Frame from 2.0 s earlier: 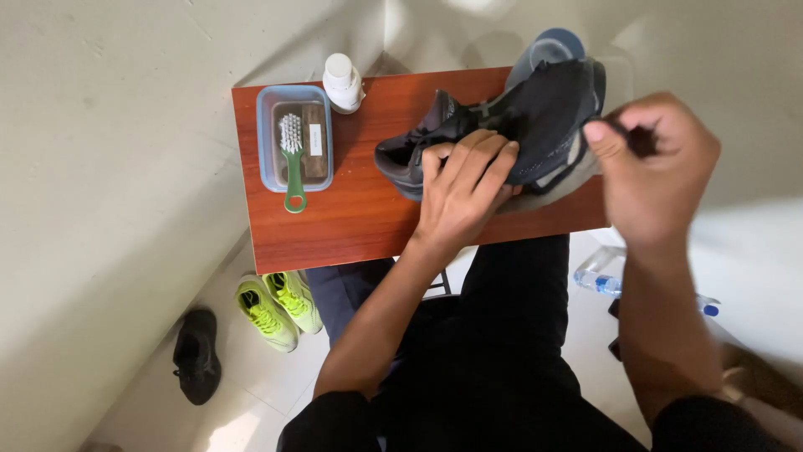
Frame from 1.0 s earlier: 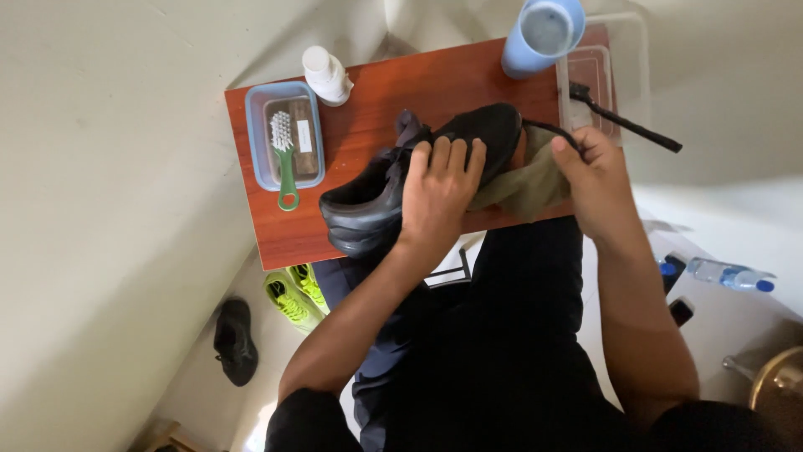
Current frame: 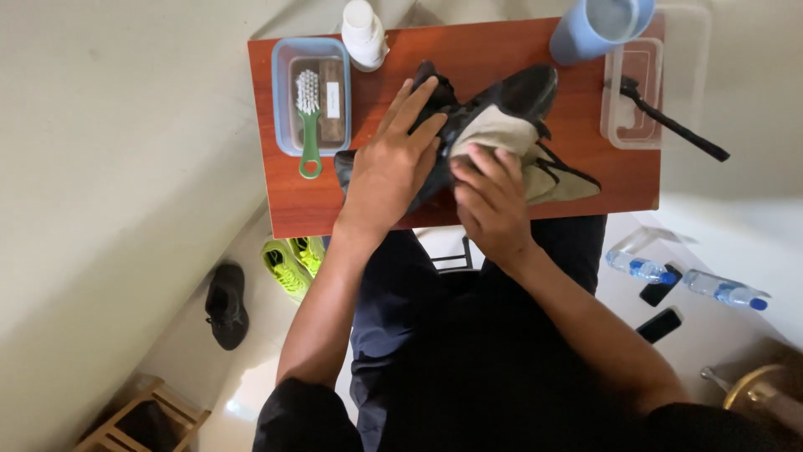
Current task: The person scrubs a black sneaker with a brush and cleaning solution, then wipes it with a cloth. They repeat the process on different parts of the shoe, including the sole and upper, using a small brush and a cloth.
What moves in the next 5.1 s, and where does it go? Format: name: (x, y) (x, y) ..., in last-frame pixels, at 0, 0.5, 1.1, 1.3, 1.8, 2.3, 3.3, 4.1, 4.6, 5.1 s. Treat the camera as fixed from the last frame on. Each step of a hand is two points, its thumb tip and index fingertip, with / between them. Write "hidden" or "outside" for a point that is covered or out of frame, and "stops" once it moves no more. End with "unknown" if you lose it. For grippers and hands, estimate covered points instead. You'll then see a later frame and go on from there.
black sneaker with gray stripes: (449, 136) (446, 136) (453, 137) (455, 137) (454, 137) (458, 135) (457, 134) (461, 141) (500, 91) (460, 133)
olive cloth with black trim: (521, 153) (515, 143) (516, 143) (516, 140) (523, 136) (541, 131) (533, 150) (524, 177) stops
left hand: (434, 139)/(443, 121) (433, 133)/(440, 120) (432, 135)/(442, 123) (431, 135)/(444, 123) (428, 135)/(442, 124) (428, 140)/(445, 135) (439, 141)/(446, 133) (502, 167)/(489, 109) (528, 146)/(508, 84) (458, 198)/(411, 171)
right hand: (465, 185)/(460, 195) (454, 173)/(443, 162) (468, 161)/(465, 161) (479, 157)/(474, 157) (519, 141)/(516, 135) (568, 90)/(559, 58) (562, 83)/(554, 75) (547, 131)/(547, 116) (572, 135)/(556, 123) (555, 152)/(559, 137)

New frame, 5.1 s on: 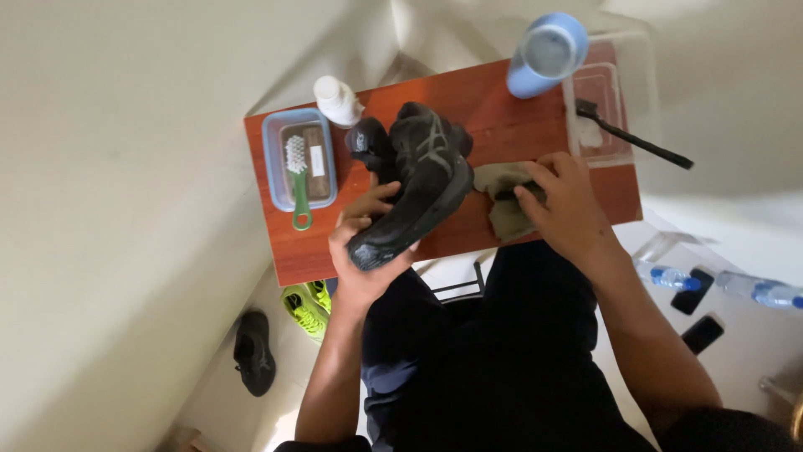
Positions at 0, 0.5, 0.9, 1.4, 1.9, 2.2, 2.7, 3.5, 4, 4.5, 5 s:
black sneaker with gray stripes: (420, 182) (410, 211) (421, 196) (419, 187) (425, 179) stops
long black toothbrush-style brush: (634, 138) (634, 138) (634, 138) (634, 138) (634, 138) (634, 138) (624, 121) (625, 106) (642, 107) (602, 105) (577, 160)
left hand: (422, 240)/(373, 223) (388, 302)/(363, 267) (386, 281)/(376, 257) (382, 267)/(370, 238) (394, 260)/(363, 218) (413, 251)/(386, 229) (575, 179)/(581, 164) (576, 160)/(589, 156) (580, 162)/(591, 151) (577, 164)/(584, 155) (552, 183)/(561, 153)
right hand: (520, 183)/(523, 168) (454, 202)/(470, 126) (456, 197)/(468, 130) (457, 194)/(474, 125) (514, 172)/(520, 135) (634, 126)/(639, 102) (618, 128)/(616, 129) (622, 97)/(614, 103) (635, 113)/(635, 108) (596, 113)/(586, 93) (570, 157)/(570, 135)

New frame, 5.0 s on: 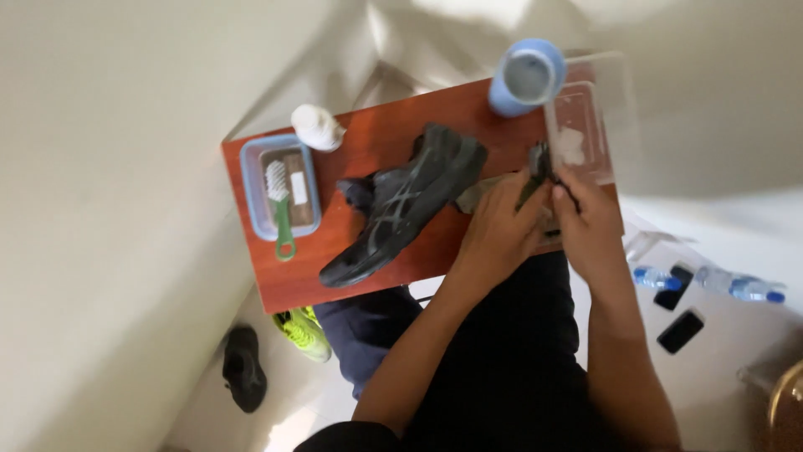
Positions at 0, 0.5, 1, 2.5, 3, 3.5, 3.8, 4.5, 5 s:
black sneaker with gray stripes: (405, 203) (405, 203) (420, 211) (423, 172) (436, 176) (442, 179) stops
long black toothbrush-style brush: (565, 191) (441, 257) (455, 267) (470, 270) (465, 282) (483, 279) (493, 281) (524, 300) (507, 323)
left hand: (540, 209)/(548, 183) (374, 305)/(334, 288) (388, 298)/(374, 295) (424, 262)/(410, 242) (441, 266)/(430, 254) (446, 264)/(435, 252) (446, 270)/(440, 256) (452, 273)/(441, 255) (458, 276)/(445, 257)
right hand: (557, 186)/(557, 162) (444, 230)/(440, 226) (466, 227)/(482, 244) (452, 245)/(488, 249) (441, 255)/(471, 264) (457, 238)/(485, 250) (475, 222)/(502, 248) (486, 232)/(510, 243) (464, 254)/(488, 265)

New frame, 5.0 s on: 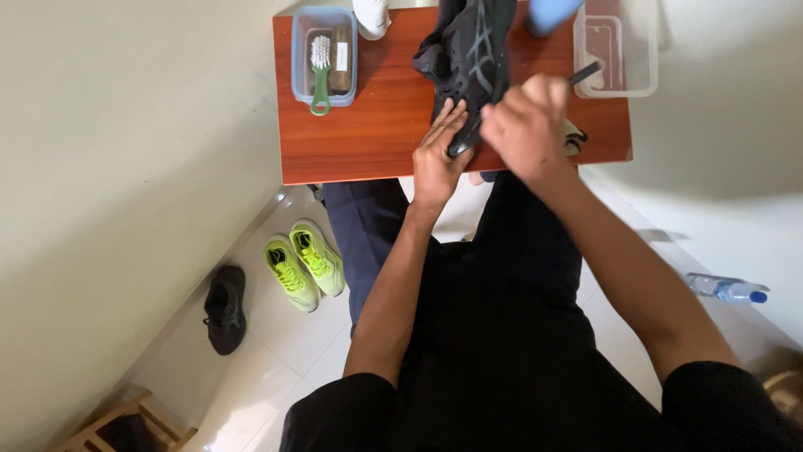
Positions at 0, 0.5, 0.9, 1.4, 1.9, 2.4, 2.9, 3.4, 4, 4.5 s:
black sneaker with gray stripes: (474, 60) (471, 60) (465, 59) (461, 67) (464, 55) (460, 63) (461, 65) (462, 63) (465, 63) (456, 67)
long black toothbrush-style brush: (536, 100) (552, 88) (560, 82) (540, 86) (554, 75) (535, 93) (556, 78) (538, 87) (548, 75) (521, 101)
right hand: (489, 103)/(509, 119) (511, 83)/(527, 103) (517, 73)/(532, 96) (491, 90)/(510, 106) (509, 67)/(523, 85) (489, 89)/(504, 107) (508, 67)/(525, 84) (490, 94)/(504, 108) (502, 68)/(517, 86) (474, 100)/(493, 120)

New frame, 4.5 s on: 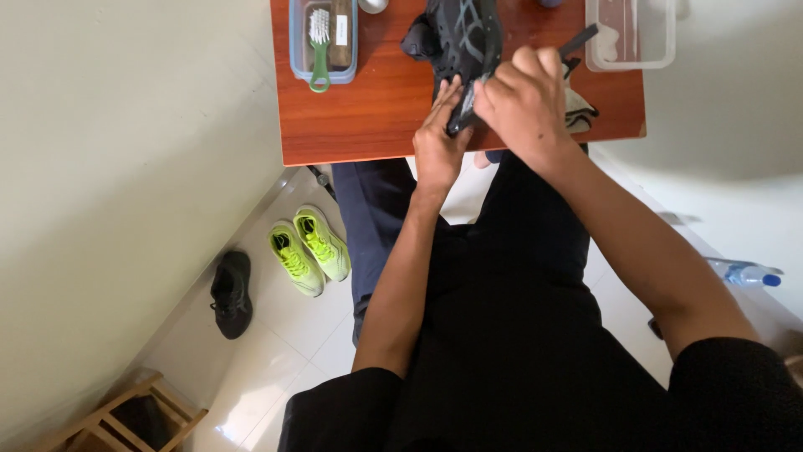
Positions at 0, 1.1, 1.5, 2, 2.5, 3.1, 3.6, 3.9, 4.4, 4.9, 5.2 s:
long black toothbrush-style brush: (529, 72) (525, 83) (540, 65) (578, 26) (545, 49) (554, 51) (526, 81) (527, 83) (568, 42) (560, 49) (564, 50)
right hand: (481, 71)/(500, 93) (483, 86)/(495, 102) (491, 68)/(508, 84) (529, 21)/(546, 38) (494, 58)/(512, 79) (499, 63)/(512, 76) (483, 88)/(496, 106) (484, 89)/(490, 106) (513, 35)/(531, 63) (518, 37)/(527, 67) (525, 34)/(538, 66)

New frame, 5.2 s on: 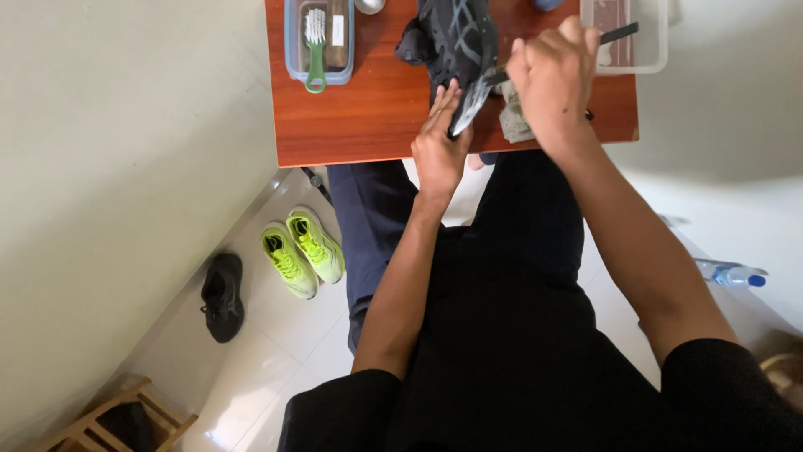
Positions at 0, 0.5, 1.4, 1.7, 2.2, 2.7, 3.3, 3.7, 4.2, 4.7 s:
long black toothbrush-style brush: (561, 54) (535, 63) (551, 64) (563, 57) (561, 64) (557, 55) (539, 82) (528, 93) (543, 77) (561, 53)
right hand: (523, 38)/(534, 70) (491, 75)/(501, 94) (499, 65)/(515, 86) (507, 64)/(517, 76) (515, 59)/(525, 79) (497, 50)/(516, 73) (495, 81)/(506, 103) (474, 101)/(489, 115) (494, 77)/(509, 97) (505, 54)/(524, 75)

